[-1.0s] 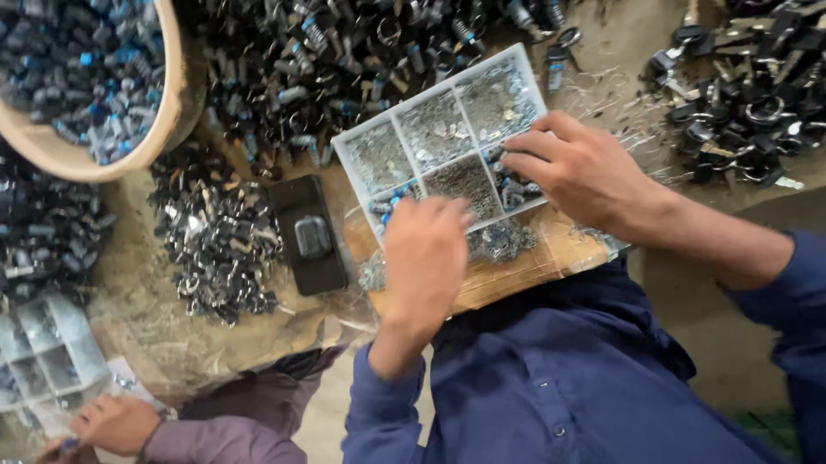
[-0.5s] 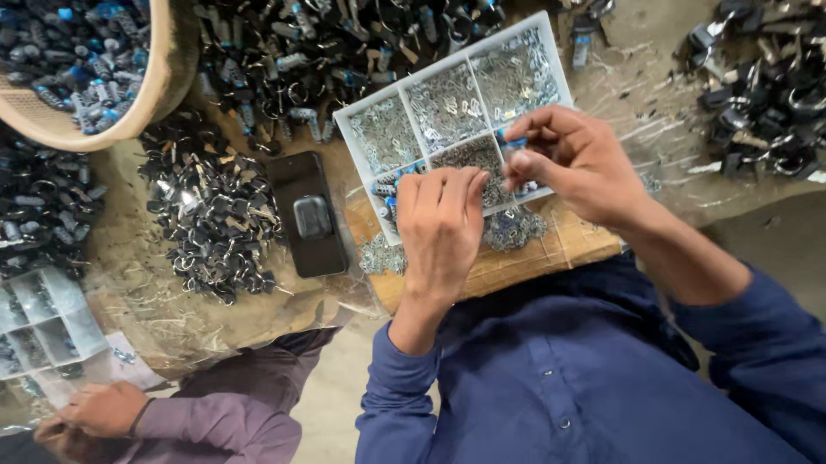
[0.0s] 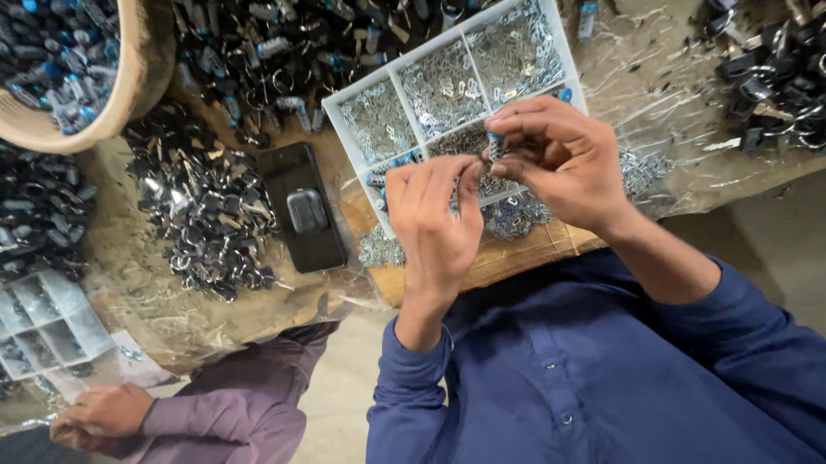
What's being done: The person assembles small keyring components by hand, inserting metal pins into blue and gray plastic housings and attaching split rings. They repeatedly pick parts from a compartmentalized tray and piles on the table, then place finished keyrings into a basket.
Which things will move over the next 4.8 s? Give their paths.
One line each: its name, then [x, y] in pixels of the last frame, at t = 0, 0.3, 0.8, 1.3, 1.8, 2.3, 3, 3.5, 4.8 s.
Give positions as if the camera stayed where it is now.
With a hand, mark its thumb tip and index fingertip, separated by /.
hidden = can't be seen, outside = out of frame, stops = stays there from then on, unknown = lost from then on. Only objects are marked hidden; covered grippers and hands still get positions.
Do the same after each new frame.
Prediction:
left hand: [475, 167]/[471, 160] [476, 162]/[470, 154] [479, 160]/[470, 146] [482, 164]/[477, 154] [483, 168]/[476, 159] [479, 163]/[474, 154] [494, 180]/[502, 158] [480, 171]/[479, 156] [471, 173]/[466, 163]
right hand: [500, 163]/[497, 130] [498, 163]/[494, 132] [502, 165]/[503, 136] [501, 164]/[501, 135] [499, 171]/[494, 152] [501, 159]/[497, 128] [498, 163]/[494, 136] [506, 160]/[505, 126] [503, 167]/[504, 140]

